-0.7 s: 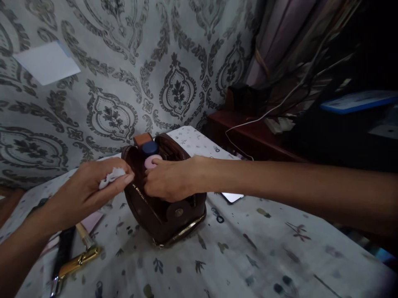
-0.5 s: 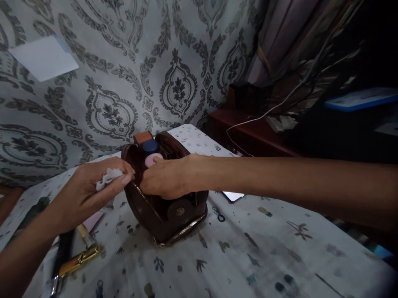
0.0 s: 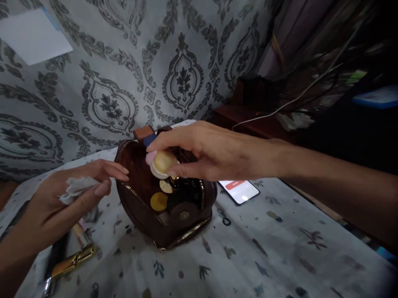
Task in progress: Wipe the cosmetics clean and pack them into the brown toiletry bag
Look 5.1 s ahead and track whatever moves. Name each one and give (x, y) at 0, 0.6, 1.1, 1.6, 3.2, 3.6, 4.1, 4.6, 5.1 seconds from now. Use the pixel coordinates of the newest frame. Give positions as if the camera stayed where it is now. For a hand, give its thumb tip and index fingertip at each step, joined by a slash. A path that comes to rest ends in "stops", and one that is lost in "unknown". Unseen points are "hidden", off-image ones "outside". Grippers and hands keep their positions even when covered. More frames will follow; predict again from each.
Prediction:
crumpled white wipe: (79, 189) (83, 187) (90, 186) (98, 187) outside outside outside outside outside
small jar with pale gold lid: (164, 164) (154, 192) hidden hidden hidden hidden hidden hidden hidden
slim shiny gold bottle: (73, 262) (73, 262) (73, 262) (73, 262) (73, 262) (71, 265) (101, 280) outside outside
left hand: (109, 180)/(124, 180) (111, 179)/(124, 184) (118, 180)/(125, 188) (123, 180)/(127, 188) outside (34, 296)/(50, 273) outside/(84, 288) outside/(92, 290) outside/(81, 274)
right hand: (167, 165)/(155, 160) (159, 198)/(153, 197) (160, 213)/(159, 208) (166, 199)/(168, 216) outside outside outside/(88, 288) outside outside

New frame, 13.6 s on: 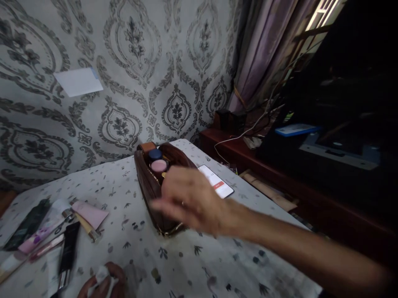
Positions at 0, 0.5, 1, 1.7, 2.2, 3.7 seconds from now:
pale pink tube with silver cap: (90, 213) (90, 213) (90, 213) (87, 212) (74, 280) outside
right hand: (151, 204)/(163, 206) (117, 295)/(98, 272) (91, 250)/(88, 246) (90, 215)/(93, 215) (73, 280)/(92, 277) outside

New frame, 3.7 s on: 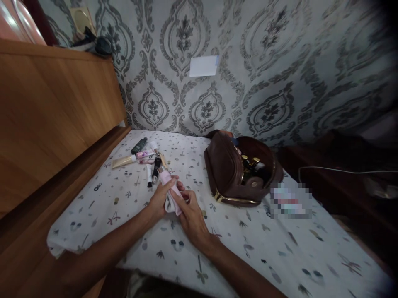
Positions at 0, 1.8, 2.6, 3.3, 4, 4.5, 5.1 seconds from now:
crumpled white wipe: (169, 204) (178, 207) (176, 177) (179, 181) (164, 176) (163, 186) (161, 187)
pale pink tube with silver cap: (172, 191) (181, 181) (186, 185) (187, 189) (176, 191) (174, 195) (171, 193)
left hand: (175, 177)/(175, 177) (181, 185)/(181, 179) (178, 173)/(180, 160) (178, 181)/(186, 171) (172, 171)/(165, 159) (170, 174)/(171, 174) (169, 173)/(166, 171)
right hand: (180, 208)/(170, 191) (183, 202)/(182, 185) (182, 201)/(187, 181) (183, 200)/(188, 182) (182, 207)/(176, 191) (176, 204)/(177, 198) (179, 213)/(171, 205)

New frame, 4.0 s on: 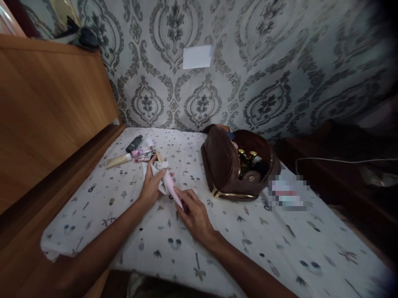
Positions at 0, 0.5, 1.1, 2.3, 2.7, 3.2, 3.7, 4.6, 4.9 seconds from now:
crumpled white wipe: (159, 175) (159, 185) (156, 185) (160, 195) (161, 196) (230, 162) (227, 166) stops
pale pink tube with silver cap: (172, 189) (170, 193) (167, 191) (167, 189) (168, 191) (262, 153) (291, 122) (244, 150) (243, 149)
left hand: (167, 168)/(160, 157) (165, 172)/(166, 172) (164, 171)/(162, 169) (166, 176)/(167, 174) (162, 163)/(166, 174) (249, 142)/(236, 144) (211, 159)/(243, 157) (209, 160)/(246, 155) (209, 160)/(246, 155)
right hand: (178, 205)/(171, 189) (171, 203)/(173, 196) (175, 211)/(168, 203) (169, 213)/(168, 198) (175, 203)/(176, 206) (311, 157)/(287, 159) (305, 111)/(305, 115) (242, 143)/(238, 144) (240, 133)/(239, 143)

